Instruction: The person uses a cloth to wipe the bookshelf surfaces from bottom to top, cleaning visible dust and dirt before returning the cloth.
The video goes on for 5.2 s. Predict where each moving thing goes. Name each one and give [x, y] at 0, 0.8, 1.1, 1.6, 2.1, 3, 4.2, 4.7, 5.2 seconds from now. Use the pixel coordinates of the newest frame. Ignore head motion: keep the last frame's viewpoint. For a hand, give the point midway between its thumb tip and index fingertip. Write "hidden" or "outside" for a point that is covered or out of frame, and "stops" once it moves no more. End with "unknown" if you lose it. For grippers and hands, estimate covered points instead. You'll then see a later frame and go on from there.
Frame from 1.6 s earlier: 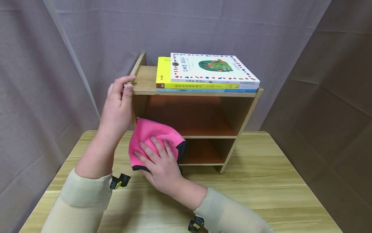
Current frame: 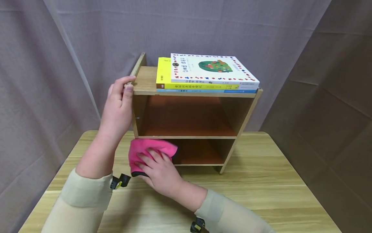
pink cloth with black trim: [151, 155] [154, 160] [154, 161] [156, 158] [158, 157] [160, 158] [190, 161] [206, 142] [221, 119]
right hand: [144, 169] [147, 174] [148, 176] [150, 174] [154, 174] [166, 169] [193, 171] [209, 154] [222, 135]

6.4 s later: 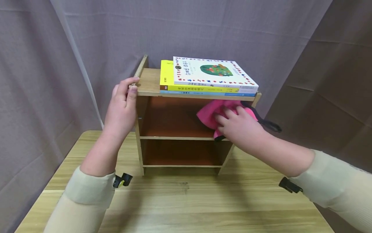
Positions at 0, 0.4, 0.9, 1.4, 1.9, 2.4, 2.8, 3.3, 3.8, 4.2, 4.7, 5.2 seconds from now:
pink cloth with black trim: [226, 116] [227, 117] [229, 119] [225, 120] [219, 124] [217, 126] [215, 128] [212, 128] [205, 129] [201, 129] [195, 129] [187, 129]
right hand: [229, 128] [232, 126] [230, 131] [221, 133] [215, 136] [206, 139] [203, 139] [200, 140] [193, 140] [189, 141] [183, 142] [174, 142]

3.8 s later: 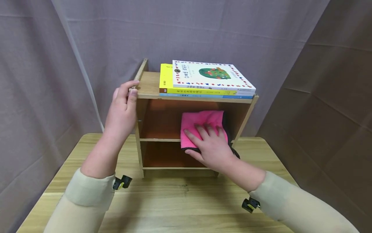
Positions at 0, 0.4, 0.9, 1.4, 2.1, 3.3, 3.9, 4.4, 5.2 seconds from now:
pink cloth with black trim: [204, 131] [200, 131] [194, 131] [186, 131] [175, 130] [167, 130] [167, 130] [168, 127] [168, 120]
right hand: [192, 142] [188, 143] [182, 143] [174, 143] [162, 144] [157, 146] [163, 141] [164, 137] [171, 122]

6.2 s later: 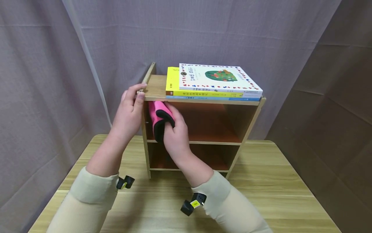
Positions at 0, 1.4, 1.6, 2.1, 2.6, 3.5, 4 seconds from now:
pink cloth with black trim: [162, 120] [153, 118] [153, 118] [152, 122] [154, 126] [160, 132] [164, 133]
right hand: [170, 109] [153, 123] [154, 124] [156, 131] [157, 136] [156, 143] [161, 145]

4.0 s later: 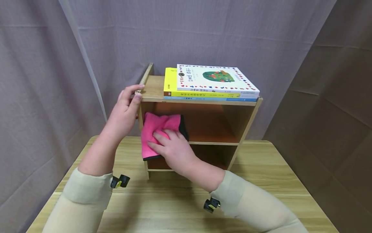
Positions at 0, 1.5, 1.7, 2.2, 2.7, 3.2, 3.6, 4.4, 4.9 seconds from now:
pink cloth with black trim: [162, 134] [190, 136] [197, 137] [218, 138] [239, 141] [268, 131] [272, 122] [258, 116] [254, 118]
right hand: [160, 146] [193, 146] [200, 145] [221, 147] [244, 151] [273, 139] [275, 129] [262, 128] [250, 130]

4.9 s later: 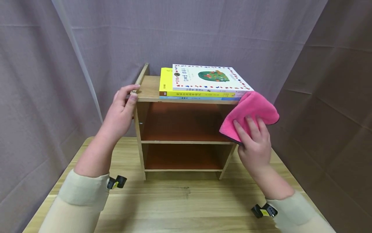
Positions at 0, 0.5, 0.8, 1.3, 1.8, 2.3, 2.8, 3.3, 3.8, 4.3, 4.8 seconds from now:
pink cloth with black trim: [249, 116] [246, 121] [245, 124] [241, 131] [239, 137] [236, 143] [238, 142] [244, 137] [253, 125] [256, 114] [254, 113]
left hand: [145, 90] [145, 90] [145, 90] [145, 90] [145, 90] [145, 90] [145, 90] [144, 111] [149, 133] [148, 141] [148, 143]
right hand: [246, 129] [242, 132] [242, 135] [238, 141] [237, 147] [236, 153] [238, 152] [244, 146] [252, 133] [253, 122] [248, 119]

